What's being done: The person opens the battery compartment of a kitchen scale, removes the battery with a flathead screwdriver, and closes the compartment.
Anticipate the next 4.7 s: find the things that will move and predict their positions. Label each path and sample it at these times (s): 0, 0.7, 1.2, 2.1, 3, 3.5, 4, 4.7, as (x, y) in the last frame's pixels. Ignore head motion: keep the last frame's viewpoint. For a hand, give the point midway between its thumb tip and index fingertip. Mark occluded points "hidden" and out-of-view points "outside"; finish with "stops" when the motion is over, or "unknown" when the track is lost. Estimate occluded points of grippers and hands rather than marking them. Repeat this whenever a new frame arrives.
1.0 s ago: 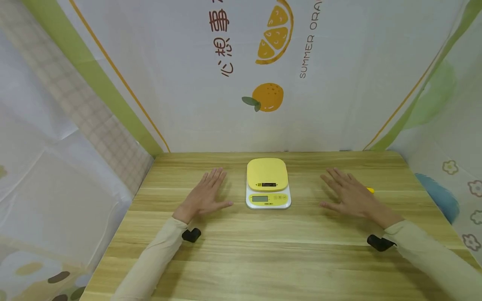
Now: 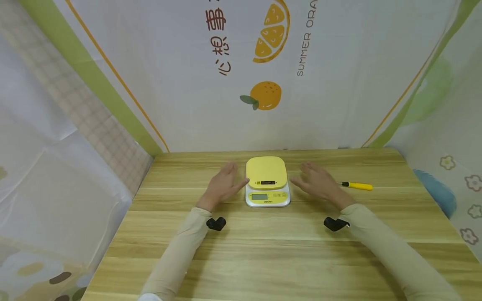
yellow and white kitchen scale: (267, 181) (267, 181) (267, 181) (264, 179) (268, 176) (269, 169) (272, 164) (272, 171)
left hand: (238, 172) (247, 183) (249, 181) (243, 175) (247, 175) (246, 170) (247, 167) (244, 178)
right hand: (292, 173) (281, 181) (283, 186) (279, 176) (285, 174) (287, 170) (289, 172) (291, 176)

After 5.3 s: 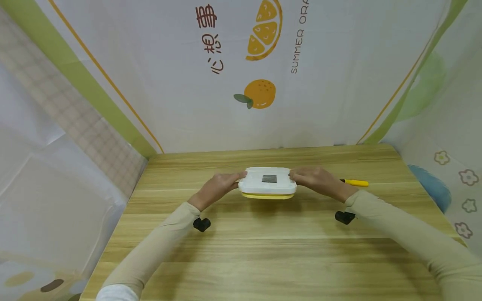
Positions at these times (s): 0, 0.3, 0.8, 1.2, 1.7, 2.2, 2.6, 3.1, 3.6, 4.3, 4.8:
small white battery cover: hidden (257, 185) (258, 190) (258, 193) (258, 193) (258, 194) (259, 195) (259, 195) (259, 194) (262, 194) (267, 195)
left hand: (241, 182) (243, 187) (241, 188) (242, 188) (242, 190) (242, 189) (241, 174) (245, 162) (248, 168) (241, 172) (234, 185)
right hand: (291, 179) (291, 181) (289, 184) (288, 187) (287, 189) (287, 189) (293, 190) (295, 212) (285, 214) (292, 201) (294, 183)

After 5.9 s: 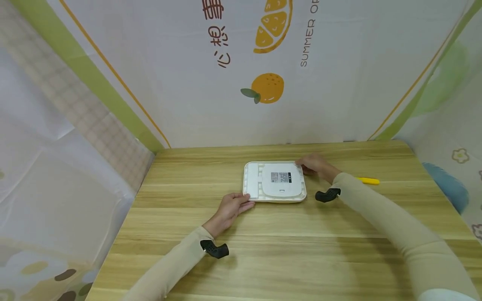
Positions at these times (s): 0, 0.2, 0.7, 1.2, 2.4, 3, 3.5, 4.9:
small white battery cover: (282, 187) (282, 187) (281, 187) (280, 188) (279, 187) (279, 186) (283, 186) (343, 163)
right hand: (293, 165) (293, 165) (292, 159) (282, 179) (281, 188) (282, 187) (282, 188) (345, 161)

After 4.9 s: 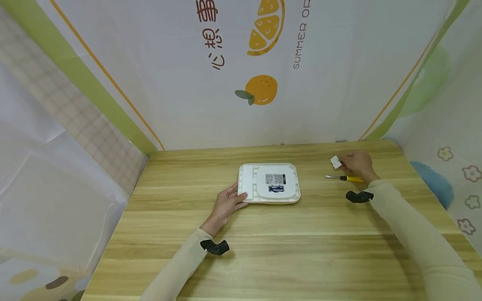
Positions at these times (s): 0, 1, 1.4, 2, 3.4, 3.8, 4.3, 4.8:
yellow-handled flathead screwdriver: (351, 178) (351, 178) (349, 178) (352, 178) (351, 155) (335, 155) (319, 156) (303, 174)
right hand: (338, 161) (350, 162) (350, 173) (353, 180) (351, 155) (335, 152) (317, 151) (300, 168)

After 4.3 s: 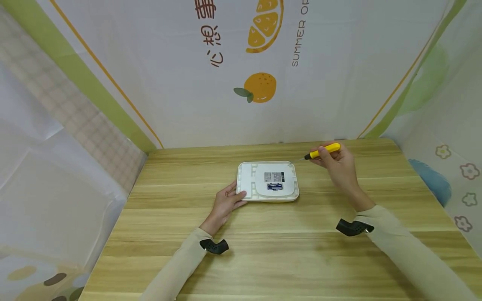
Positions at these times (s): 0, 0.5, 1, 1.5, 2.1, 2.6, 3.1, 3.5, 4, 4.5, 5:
yellow-handled flathead screwdriver: (317, 154) (301, 172) (299, 173) (299, 174) (296, 173) (302, 175) (305, 177) (307, 178) stops
right hand: (315, 149) (299, 166) (295, 168) (294, 169) (289, 171) (298, 170) (303, 172) (306, 173) (306, 177) stops

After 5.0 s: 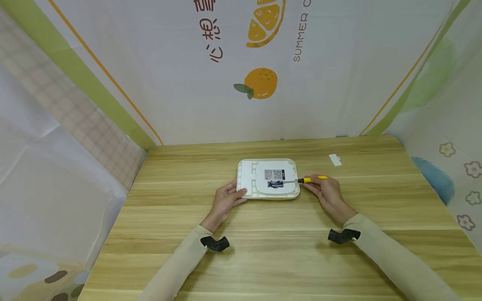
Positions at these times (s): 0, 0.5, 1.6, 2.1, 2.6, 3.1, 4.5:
yellow-handled flathead screwdriver: (308, 180) (311, 176) (305, 176) (302, 175) (299, 174) (304, 176) (308, 181)
right hand: (307, 176) (310, 171) (303, 171) (300, 172) (295, 172) (300, 173) (306, 176)

